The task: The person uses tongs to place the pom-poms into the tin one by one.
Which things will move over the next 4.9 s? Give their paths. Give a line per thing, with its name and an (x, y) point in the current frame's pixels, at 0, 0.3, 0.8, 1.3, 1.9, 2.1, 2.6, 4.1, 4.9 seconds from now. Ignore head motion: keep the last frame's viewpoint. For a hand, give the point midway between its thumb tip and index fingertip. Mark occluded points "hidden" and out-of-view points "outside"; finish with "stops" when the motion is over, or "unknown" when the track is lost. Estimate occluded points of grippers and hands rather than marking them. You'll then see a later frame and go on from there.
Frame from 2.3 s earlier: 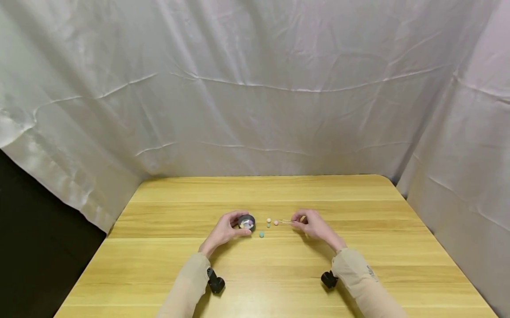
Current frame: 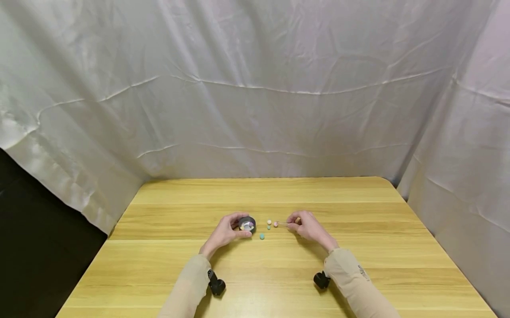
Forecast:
small metal tongs: (284, 224) (284, 224) (281, 222) (275, 221) (266, 220) (263, 220) (259, 221) (271, 233) (269, 233)
pink pom-pom: (276, 224) (275, 223) (272, 221) (266, 221) (256, 221) (255, 221) (251, 224) stops
right hand: (289, 226) (288, 225) (285, 224) (279, 222) (271, 222) (268, 222) (263, 222) (274, 234) (274, 235)

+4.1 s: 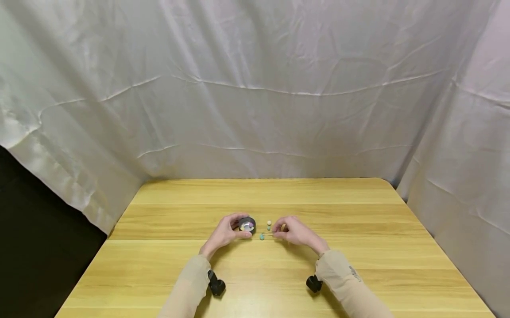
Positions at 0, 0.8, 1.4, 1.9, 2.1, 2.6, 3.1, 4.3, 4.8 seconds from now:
small metal tongs: (271, 233) (269, 234) (269, 234) (269, 234) (269, 232) (269, 230) (265, 226) (258, 222) (261, 221)
large teal pom-pom: (262, 237) (262, 237) (262, 236) (262, 236) (262, 236) (261, 233) (256, 227) (249, 224) (247, 228)
right hand: (274, 234) (274, 236) (274, 235) (274, 235) (274, 234) (273, 231) (270, 227) (262, 222) (266, 221)

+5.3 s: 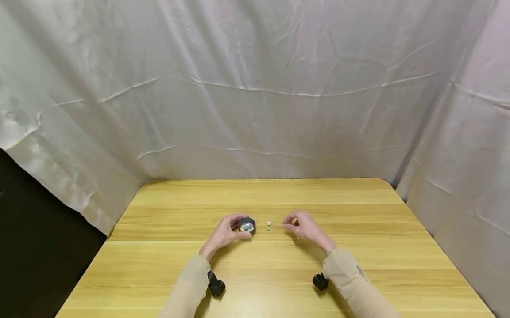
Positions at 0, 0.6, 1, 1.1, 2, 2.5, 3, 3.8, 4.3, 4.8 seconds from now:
small metal tongs: (280, 224) (277, 227) (276, 228) (277, 227) (277, 227) (275, 226) (272, 224) (265, 223) (262, 222) (260, 222)
small teal pom-pom: (269, 229) (269, 229) (269, 229) (269, 229) (269, 229) (268, 228) (264, 224) (257, 223) (254, 223) (252, 224)
right hand: (285, 226) (281, 229) (280, 229) (280, 229) (281, 229) (280, 228) (277, 226) (269, 223) (266, 223) (263, 223)

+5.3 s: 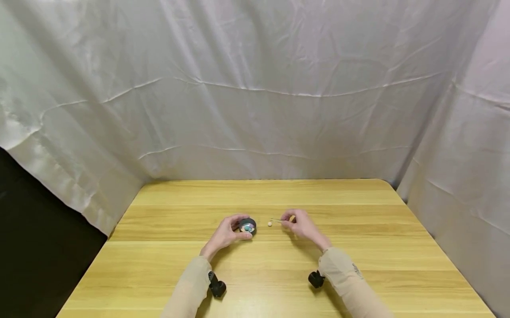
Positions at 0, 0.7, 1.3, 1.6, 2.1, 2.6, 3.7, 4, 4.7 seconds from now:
small metal tongs: (278, 221) (278, 222) (276, 223) (276, 224) (276, 224) (276, 224) (266, 219) (263, 220) (260, 220)
white pom-pom: (269, 223) (269, 223) (269, 223) (268, 225) (268, 225) (268, 225) (258, 220) (255, 220) (252, 221)
right hand: (282, 223) (283, 224) (281, 226) (280, 226) (280, 226) (280, 225) (271, 220) (268, 221) (264, 221)

